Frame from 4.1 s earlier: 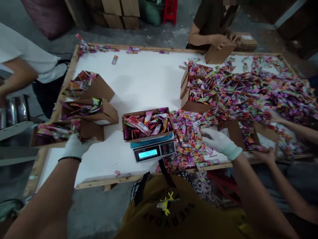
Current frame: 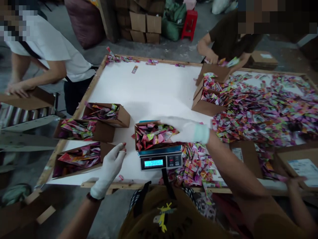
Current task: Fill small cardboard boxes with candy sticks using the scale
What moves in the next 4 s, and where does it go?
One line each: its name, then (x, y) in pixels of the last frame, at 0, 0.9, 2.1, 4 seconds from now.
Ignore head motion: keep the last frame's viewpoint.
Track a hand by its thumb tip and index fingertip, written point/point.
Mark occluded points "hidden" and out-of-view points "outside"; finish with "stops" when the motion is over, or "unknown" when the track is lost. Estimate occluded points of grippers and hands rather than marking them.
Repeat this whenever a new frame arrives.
small cardboard box of candy: (158, 135) (158, 135) (158, 135) (110, 168)
small cardboard box of candy: (209, 103) (209, 103) (209, 111) (164, 129)
left hand: (125, 150)/(125, 144) (98, 146)/(110, 153) (119, 133)/(124, 137) (104, 154)/(101, 147)
right hand: (167, 135)/(161, 122) (202, 151)/(199, 148) (214, 126)/(216, 118) (195, 165)/(192, 165)

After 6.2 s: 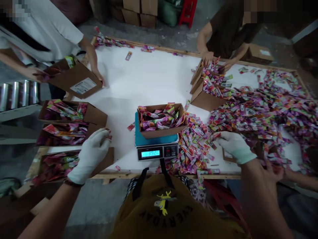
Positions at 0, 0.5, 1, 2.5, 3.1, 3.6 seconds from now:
bunch of orange and pink candy packets: hidden hidden hidden (231, 75) (205, 88) (202, 124)
left hand: (109, 138)/(111, 133) (111, 141)/(114, 136) (119, 152)/(121, 148) (135, 174)/(125, 163) stops

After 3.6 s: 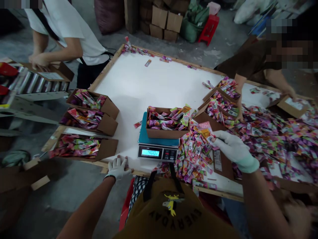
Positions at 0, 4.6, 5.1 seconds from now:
small cardboard box of candy: (211, 114) (211, 114) (192, 123)
purple candy stick packet: hidden (154, 109) (164, 105)
right hand: (212, 139)/(208, 138) (226, 164)/(224, 157) (196, 122)/(197, 115)

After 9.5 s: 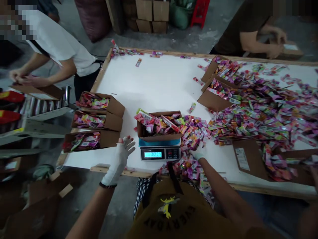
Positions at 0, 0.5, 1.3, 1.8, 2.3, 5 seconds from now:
small cardboard box of candy: (254, 160) (254, 160) (254, 160) (254, 160) (254, 160) (164, 124)
handful of pink and green candy sticks: hidden (225, 122) (185, 108) hidden hidden hidden
left hand: (120, 137)/(130, 137) (128, 140)/(133, 141) (128, 145)/(131, 144) (124, 123)/(127, 122) (139, 114)/(140, 109) unknown
right hand: (192, 148)/(193, 143) (215, 125)/(215, 122) (172, 110)/(170, 113) unknown

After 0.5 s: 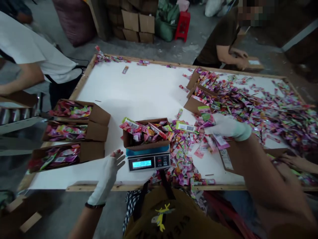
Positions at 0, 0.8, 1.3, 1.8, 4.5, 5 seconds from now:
small cardboard box of candy: (234, 161) (234, 161) (234, 161) (234, 161) (152, 131) (154, 132)
handful of pink and green candy sticks: (208, 127) (170, 117) hidden hidden hidden hidden
left hand: (114, 152)/(120, 152) (114, 157)/(118, 156) (108, 134)/(112, 133) (125, 124)/(126, 119) unknown
right hand: (200, 131)/(199, 128) (158, 119)/(157, 122) unknown

